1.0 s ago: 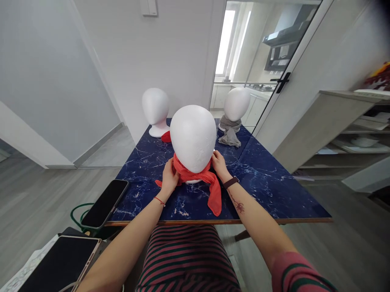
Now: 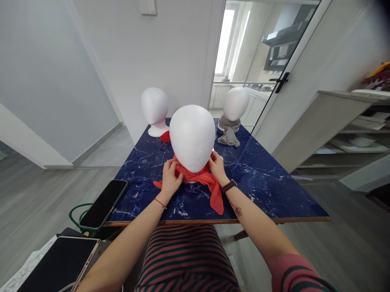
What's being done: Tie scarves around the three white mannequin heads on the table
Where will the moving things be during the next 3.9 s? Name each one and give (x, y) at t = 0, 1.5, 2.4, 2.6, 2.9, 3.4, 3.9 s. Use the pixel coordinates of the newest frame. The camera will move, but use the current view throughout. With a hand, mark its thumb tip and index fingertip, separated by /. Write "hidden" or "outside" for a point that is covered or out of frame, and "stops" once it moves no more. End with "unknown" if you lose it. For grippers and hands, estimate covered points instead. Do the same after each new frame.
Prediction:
left hand: (180, 170)/(181, 166) (192, 179)/(192, 174) (175, 176)/(174, 170) (180, 185)/(176, 178) (176, 181)/(176, 168) (178, 184)/(177, 167) (183, 192)/(173, 171)
right hand: (210, 157)/(207, 155) (208, 158)/(206, 157) (212, 158)/(210, 156) (215, 161)/(214, 160) (200, 182)/(202, 178) (203, 179)/(203, 182) (214, 171)/(210, 174)

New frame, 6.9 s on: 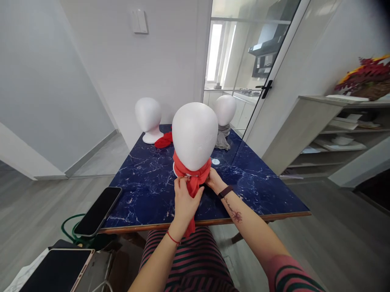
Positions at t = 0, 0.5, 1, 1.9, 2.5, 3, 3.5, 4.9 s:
white foam mannequin head: (195, 138) (192, 139) (196, 138) (226, 134) (245, 126) stops
coral scarf: (194, 180) (196, 178) (197, 179) (221, 176) (244, 158) (239, 155) stops
left hand: (198, 187)/(191, 181) (193, 177)/(193, 173) (190, 177)/(195, 169) (192, 170)/(196, 165) (199, 169)/(203, 171) (199, 170)/(203, 171) (193, 168)/(199, 169) (163, 198)/(164, 203)
right hand: (201, 163)/(199, 162) (199, 165)/(198, 163) (200, 165)/(198, 164) (229, 159)/(227, 157) (249, 147)/(247, 147) unknown

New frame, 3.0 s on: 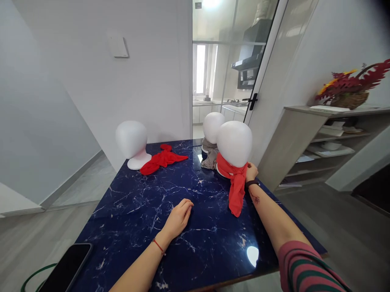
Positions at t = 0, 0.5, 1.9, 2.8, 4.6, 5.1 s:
white foam mannequin head: (133, 143) (133, 143) (133, 143) (133, 143) (121, 148) (132, 163)
bright red scarf: (163, 159) (163, 159) (163, 159) (163, 159) (165, 161) (180, 171)
left hand: (190, 207)/(196, 208) (184, 205)/(190, 204) (144, 261)/(146, 267) (144, 224)/(147, 228) (139, 163)/(130, 161) unknown

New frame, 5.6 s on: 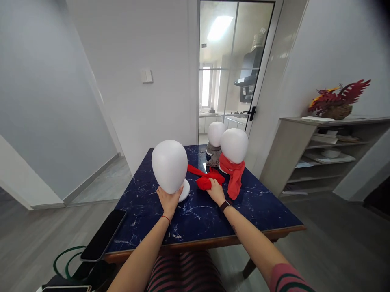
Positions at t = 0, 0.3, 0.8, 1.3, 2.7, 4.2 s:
bright red scarf: (209, 178) (208, 180) (207, 180) (205, 181) (202, 207) (188, 253)
left hand: (181, 187)/(166, 182) (182, 186)/(167, 182) (180, 189)/(167, 180) (180, 195)/(165, 184) (200, 237)/(208, 218) (160, 283)/(163, 264)
right hand: (207, 186)/(207, 181) (210, 179)/(214, 174) (216, 175)/(213, 179) (217, 178)/(218, 172) (211, 210)/(215, 204) (226, 233)/(225, 231)

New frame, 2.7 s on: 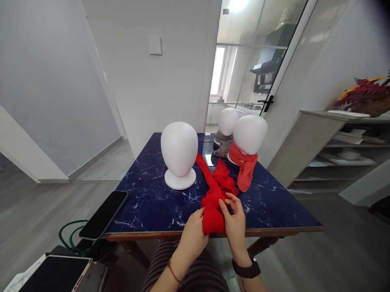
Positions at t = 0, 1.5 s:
bright red scarf: (218, 197) (214, 237)
left hand: (205, 228)/(216, 209) (164, 277)/(168, 255)
right hand: (220, 201)/(225, 195) (241, 228)/(239, 226)

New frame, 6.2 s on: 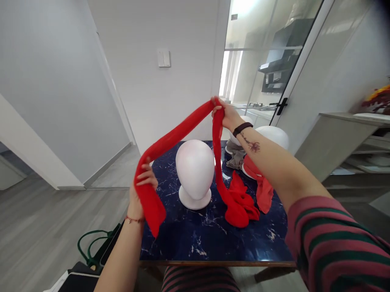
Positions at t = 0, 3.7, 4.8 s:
bright red scarf: (219, 166) (197, 206) (213, 231)
right hand: (218, 101)/(215, 100) (188, 113)/(186, 110) (193, 279)/(189, 237)

